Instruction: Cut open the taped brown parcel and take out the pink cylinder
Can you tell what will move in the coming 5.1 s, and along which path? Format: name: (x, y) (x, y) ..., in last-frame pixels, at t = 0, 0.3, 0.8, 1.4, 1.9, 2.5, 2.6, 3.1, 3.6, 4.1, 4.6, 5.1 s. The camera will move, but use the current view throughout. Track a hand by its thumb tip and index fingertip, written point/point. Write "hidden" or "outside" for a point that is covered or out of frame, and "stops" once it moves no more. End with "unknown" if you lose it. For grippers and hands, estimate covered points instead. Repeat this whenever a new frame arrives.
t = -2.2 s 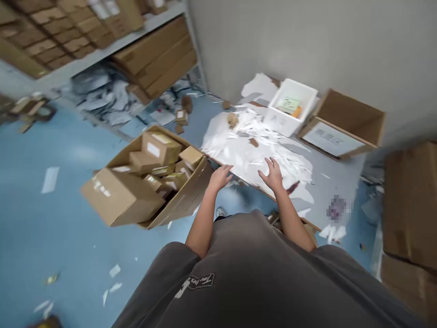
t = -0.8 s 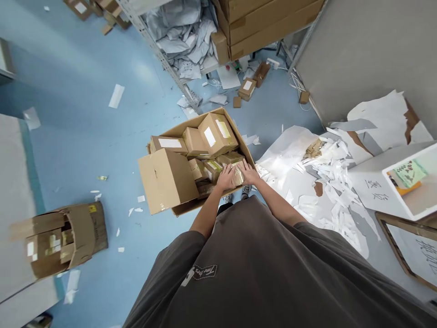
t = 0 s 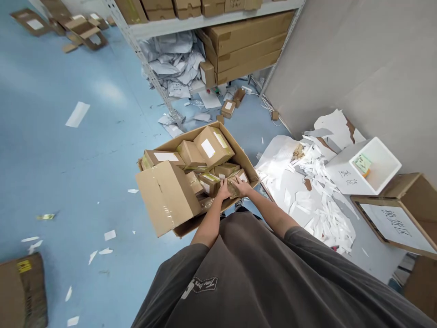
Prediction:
small taped brown parcel: (236, 182) (235, 181) (253, 167) (315, 201) (313, 201) (318, 204) (317, 201) (319, 200) (310, 200) (317, 199) (322, 199) (316, 202)
left hand: (234, 197)/(227, 179) (235, 188)/(228, 175) (249, 186)/(249, 173) (299, 207)/(305, 204) (300, 209)/(308, 200) (320, 197)/(321, 186) (319, 197)/(318, 186) (312, 205)/(320, 195) (310, 200)/(313, 190) (313, 198)/(317, 189) (318, 201)/(324, 190) (321, 196)/(320, 184)
right hand: (240, 198)/(230, 180) (237, 192)/(235, 173) (255, 191)/(255, 175) (306, 217)/(310, 208) (307, 218)/(308, 207) (331, 207)/(335, 202) (330, 204)/(333, 200) (316, 212)/(323, 204) (317, 205)/(320, 200) (320, 209)/(325, 203) (322, 209)/(331, 202) (323, 204)/(328, 200)

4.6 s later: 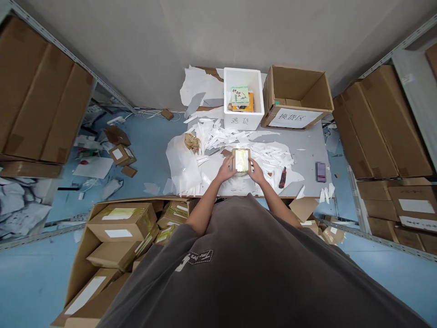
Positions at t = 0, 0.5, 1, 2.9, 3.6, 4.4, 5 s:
small taped brown parcel: (241, 161) (241, 166) (240, 170) (243, 168) (246, 167) (248, 167) (244, 167)
red and black utility knife: (283, 178) (283, 178) (283, 178) hidden hidden (264, 178) (264, 169)
left hand: (237, 168)/(234, 155) (236, 161)/(230, 151) (233, 181)/(237, 158) (243, 179)/(240, 155) (243, 179)/(240, 155) (249, 179)/(238, 161) (250, 178)/(253, 171)
right hand: (247, 169)/(248, 156) (245, 164)/(246, 154) (261, 169)/(263, 160) (238, 161)/(243, 157) (244, 182)/(248, 178) (256, 174)/(262, 173) (258, 167)/(262, 165)

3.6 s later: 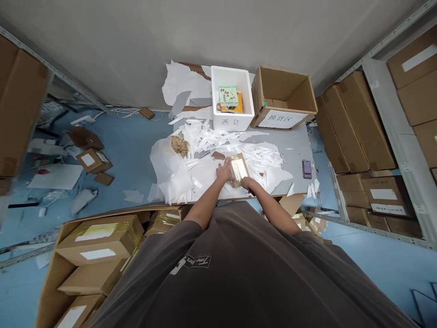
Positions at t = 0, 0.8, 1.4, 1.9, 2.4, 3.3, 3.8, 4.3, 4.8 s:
left hand: (237, 182)/(232, 158) (242, 182)/(231, 164) (243, 181)/(246, 174) (242, 183)/(243, 167) (242, 185)/(244, 168) (240, 185)/(243, 168) (241, 185)/(245, 169) (242, 178)/(244, 163) (244, 175)/(242, 163)
right hand: (238, 186)/(242, 181) (249, 177)/(254, 175) (250, 169)/(254, 167) (255, 177)/(254, 179) (255, 178)/(254, 178) (257, 183)/(256, 182) (256, 187)/(256, 185) (259, 179)/(258, 185) (256, 181)/(254, 179)

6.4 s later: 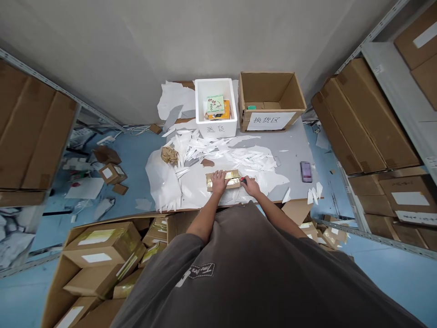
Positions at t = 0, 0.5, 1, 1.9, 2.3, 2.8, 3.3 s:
small taped brown parcel: (223, 180) (221, 179) (221, 179) (208, 180) stops
red and black utility knife: (244, 182) (239, 187) (236, 178) (231, 189) (233, 194) (231, 202) (229, 194)
left hand: (229, 180)/(226, 171) (225, 179)/(220, 170) (214, 196)/(224, 186) (215, 194)/(219, 180) (216, 195)/(218, 180) (215, 194)/(218, 181) (215, 186)/(217, 171)
right hand: (243, 183)/(244, 181) (233, 179)/(239, 180) (227, 176)/(235, 173) (225, 189)/(229, 191) (222, 190)/(228, 191) (220, 196)/(226, 198) (229, 190)/(228, 196)

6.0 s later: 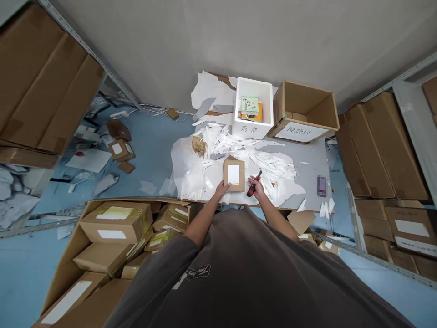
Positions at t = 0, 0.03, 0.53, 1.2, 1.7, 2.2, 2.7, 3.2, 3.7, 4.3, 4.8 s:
red and black utility knife: (254, 185) (253, 186) (252, 188) hidden hidden hidden (257, 189) (257, 180) (257, 187) (262, 195) (259, 202)
left hand: (231, 182)/(229, 180) (231, 182)/(229, 180) (232, 181)/(228, 180) (238, 182)/(234, 163) (237, 181)/(232, 162) (237, 181)/(232, 163) (240, 183)/(232, 167) (243, 189)/(245, 181) (240, 192)/(246, 180) (239, 193)/(245, 180) (241, 192)/(249, 177)
right hand: (250, 183)/(249, 178) (250, 183)/(249, 179) (251, 186)/(248, 179) (236, 166)/(238, 166) (233, 174)/(235, 166) (244, 181)/(247, 181) (252, 182)/(258, 184) (251, 175)/(256, 176) (254, 187)/(255, 189) (252, 190)/(256, 193) (250, 195)/(254, 199)

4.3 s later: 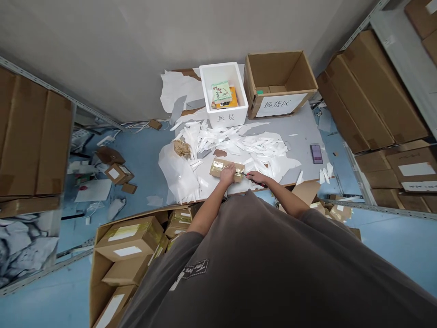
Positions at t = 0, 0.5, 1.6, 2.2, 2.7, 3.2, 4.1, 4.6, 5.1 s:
red and black utility knife: (255, 179) (254, 187) (249, 179) (260, 171) (242, 165) (245, 180) (253, 174) (261, 178) (258, 181)
left hand: (233, 183)/(236, 169) (234, 182)/(238, 165) (236, 177)/(234, 164) (235, 171)/(233, 164) (228, 181)/(227, 172) (226, 182)/(234, 177) (238, 185)/(234, 169) stops
right hand: (244, 177)/(248, 179) (243, 183)/(248, 185) (246, 178)/(246, 175) (255, 170)/(258, 169) (234, 160)/(242, 159) (238, 181)/(243, 176) (248, 177)/(251, 177) (246, 179)/(251, 178) (244, 178)/(250, 179)

